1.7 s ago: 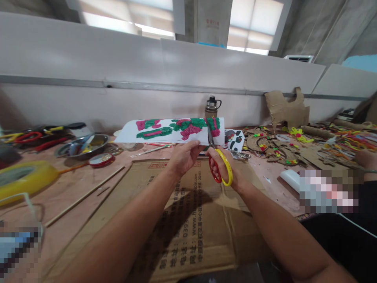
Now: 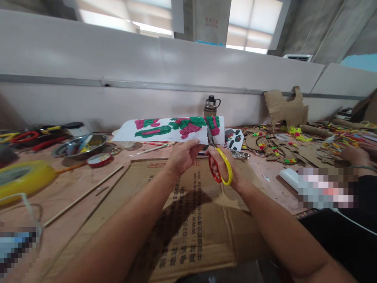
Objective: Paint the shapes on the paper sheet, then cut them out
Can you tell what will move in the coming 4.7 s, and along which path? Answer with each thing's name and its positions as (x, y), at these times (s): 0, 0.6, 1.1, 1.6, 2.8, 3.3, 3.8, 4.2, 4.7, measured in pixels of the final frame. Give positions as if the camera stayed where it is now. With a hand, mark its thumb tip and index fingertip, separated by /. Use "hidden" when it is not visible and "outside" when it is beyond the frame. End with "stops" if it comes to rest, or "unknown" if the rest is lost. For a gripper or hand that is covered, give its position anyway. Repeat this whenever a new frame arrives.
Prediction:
left hand: (202, 140)/(198, 136) (203, 138)/(194, 140) (201, 138)/(191, 138) (200, 138)/(191, 137) (201, 140)/(190, 138) (199, 137)/(189, 139) (200, 140)/(191, 138) (203, 140)/(195, 139) (203, 141)/(197, 140)
right hand: (204, 144)/(204, 152) (203, 143)/(211, 159) (203, 145)/(211, 160) (200, 145)/(208, 157) unknown

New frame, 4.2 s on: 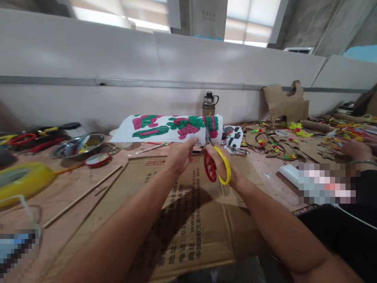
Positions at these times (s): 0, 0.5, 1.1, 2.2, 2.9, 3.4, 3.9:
right hand: (201, 141)/(207, 160) (202, 142)/(206, 156) (203, 142)/(206, 155) (202, 142)/(207, 154) (201, 143)/(207, 155) (202, 143)/(204, 154) (201, 141)/(204, 152)

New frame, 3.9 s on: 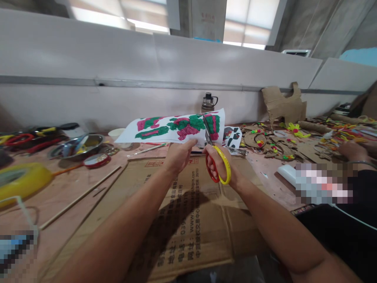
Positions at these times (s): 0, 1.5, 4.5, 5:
white paper sheet with green and pink shapes: (172, 129) (175, 129) (191, 150) (194, 149)
scissors with red and yellow handles: (214, 155) (214, 154) (221, 155) (226, 158)
left hand: (201, 138)/(193, 135) (197, 139)/(189, 137) (142, 157)/(143, 161) (193, 171)/(189, 168)
right hand: (201, 142)/(204, 153) (200, 144)/(204, 155) (211, 146)/(218, 148) unknown

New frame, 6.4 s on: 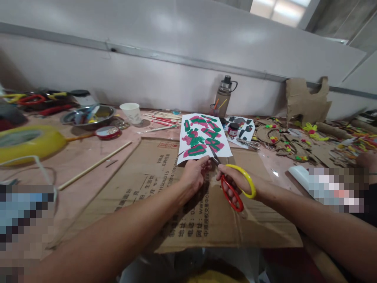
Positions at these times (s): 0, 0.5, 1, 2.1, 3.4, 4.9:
scissors with red and yellow handles: (230, 179) (227, 178) (225, 174) (223, 170) stops
right hand: (215, 165)/(217, 180) (211, 163)/(215, 179) (210, 162)/(214, 177) (209, 158)/(214, 175) (207, 155)/(216, 173) (206, 157)/(215, 173)

